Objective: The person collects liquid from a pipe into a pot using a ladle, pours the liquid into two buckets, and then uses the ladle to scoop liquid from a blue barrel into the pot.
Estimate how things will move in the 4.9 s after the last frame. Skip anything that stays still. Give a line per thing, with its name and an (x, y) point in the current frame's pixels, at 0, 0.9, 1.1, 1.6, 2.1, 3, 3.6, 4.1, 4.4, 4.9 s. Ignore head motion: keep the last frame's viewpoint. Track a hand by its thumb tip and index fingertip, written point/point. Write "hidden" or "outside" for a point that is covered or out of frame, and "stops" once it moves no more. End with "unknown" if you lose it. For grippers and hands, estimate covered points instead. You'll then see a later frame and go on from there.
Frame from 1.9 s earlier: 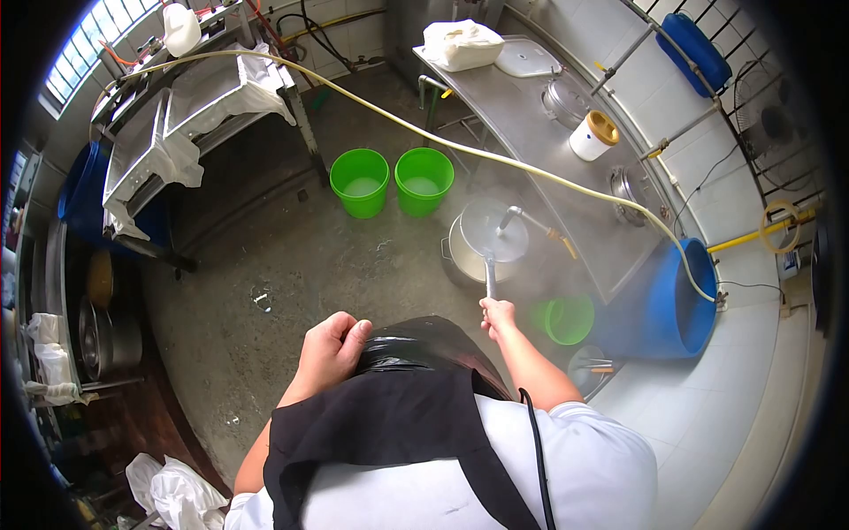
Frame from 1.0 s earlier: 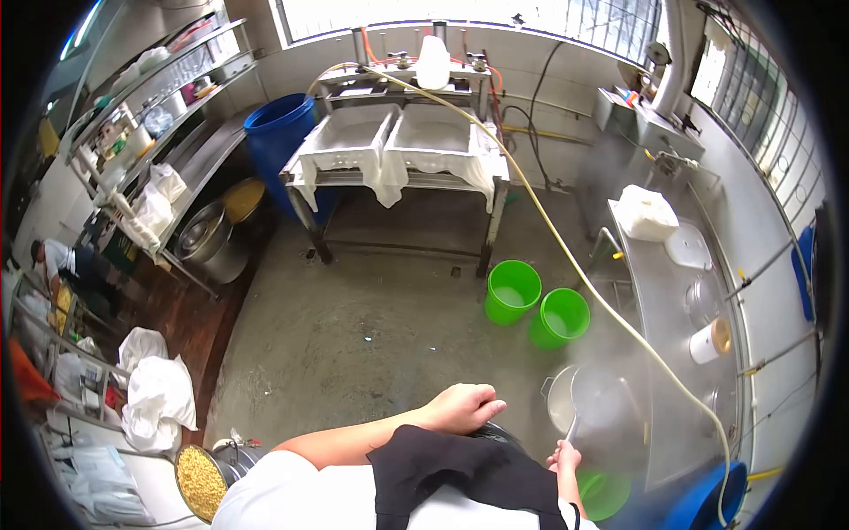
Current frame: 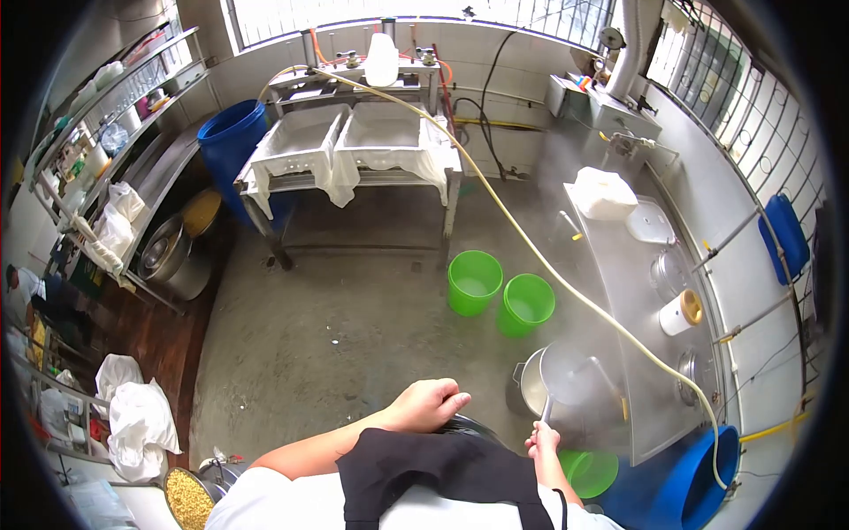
long-handled metal ladle: (566, 380) (582, 382) (578, 381) (584, 373) (571, 374) (569, 382) (572, 383) (579, 371) stops

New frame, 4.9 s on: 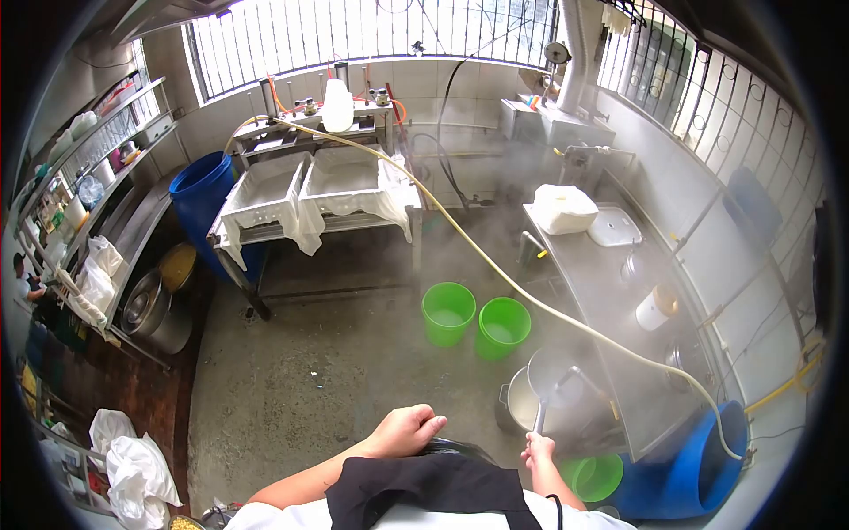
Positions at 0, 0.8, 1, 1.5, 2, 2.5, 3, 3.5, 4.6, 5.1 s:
long-handled metal ladle: (554, 383) (554, 385) (554, 384) (555, 385) (562, 386) (559, 395) (568, 389) (565, 399) stops
right hand: (529, 433)/(530, 436) (527, 434)/(527, 438) (527, 433)/(527, 438) (528, 434)/(528, 440) (531, 445)/(532, 449) (529, 459)/(531, 463) (542, 429)/(542, 431) (542, 430)/(539, 435) (536, 434)/(537, 437) (533, 437)/(534, 439)

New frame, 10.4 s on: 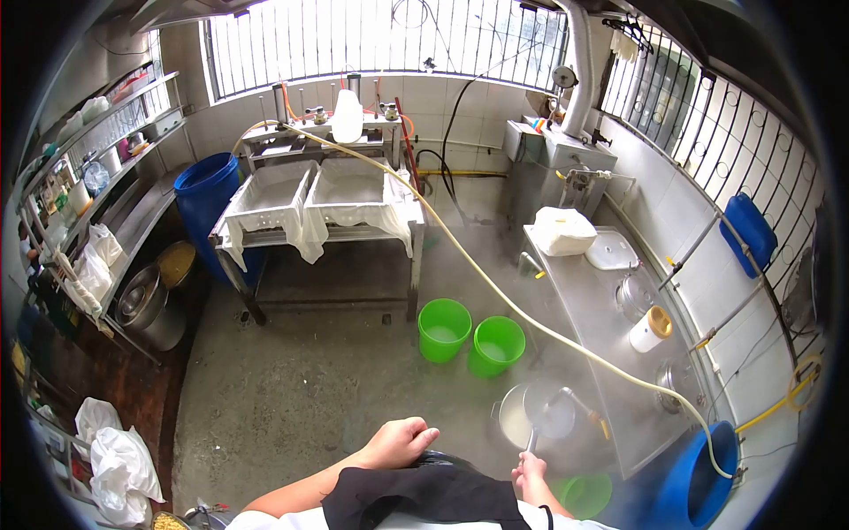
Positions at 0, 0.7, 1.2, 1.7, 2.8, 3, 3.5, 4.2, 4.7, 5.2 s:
left hand: (436, 430)/(424, 435) (439, 429)/(427, 436) (443, 428)/(430, 435) (445, 426)/(432, 432) (445, 429)/(432, 436) (445, 429)/(431, 437) (442, 428)/(429, 435) (461, 426)/(446, 433) (490, 421)/(476, 429) (478, 387)/(466, 395)
right hand: (522, 452)/(523, 455) (523, 450)/(524, 455) (523, 452)/(526, 458) (526, 450)/(528, 455) (532, 454)/(534, 458) (530, 453)/(533, 456) (525, 452)/(527, 456) (528, 452)/(529, 456) (535, 451)/(534, 454) (534, 439)/(537, 441)

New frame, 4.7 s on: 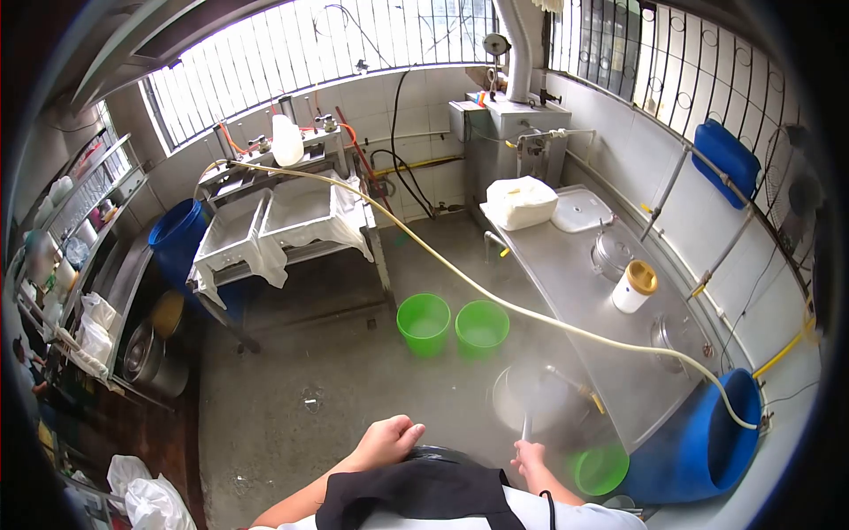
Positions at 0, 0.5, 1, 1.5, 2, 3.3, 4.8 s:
long-handled metal ladle: (536, 394) (528, 389) (518, 364) (532, 355) (546, 357) (549, 359) (532, 373)
left hand: (422, 425)/(412, 433) (408, 390)/(402, 398) (407, 358)/(403, 361) (448, 372)/(439, 375) (525, 400)/(515, 412) (504, 394)/(499, 397) (494, 401)/(492, 408)
right hand: (517, 440)/(518, 443) (514, 428)/(517, 429) (507, 399)/(508, 405) (517, 408)/(520, 413) (526, 404)/(526, 411) (576, 405)/(604, 392) (570, 415)/(601, 396)

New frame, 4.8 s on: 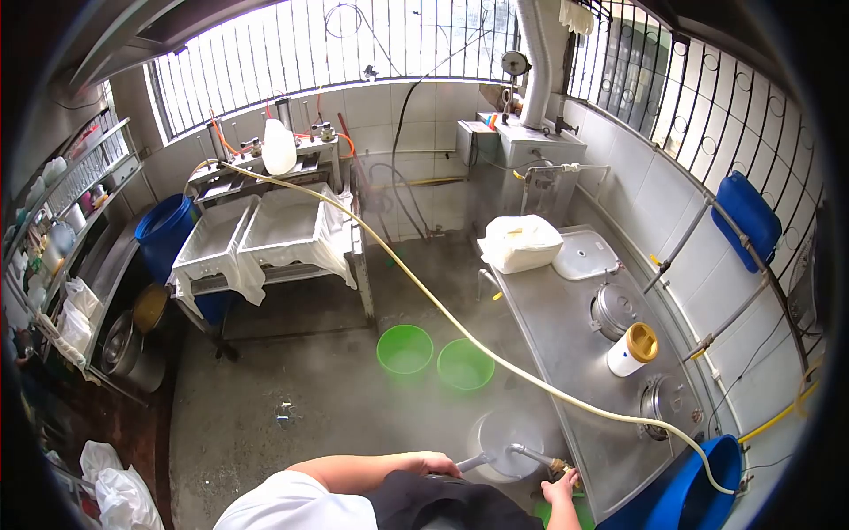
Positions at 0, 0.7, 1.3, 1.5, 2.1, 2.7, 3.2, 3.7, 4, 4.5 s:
long-handled metal ladle: (507, 447) (508, 447) (514, 448) (518, 441) (521, 455) (522, 460) (525, 465) (516, 462) stops
left hand: (462, 472)/(459, 478) (463, 472)/(459, 478) (461, 472)/(460, 476) (462, 474)/(459, 477) (462, 480)/(458, 485) (471, 484)/(468, 491) (473, 488)/(473, 492) (460, 485)/(458, 488) (457, 485)/(455, 487) (455, 485)/(451, 489)

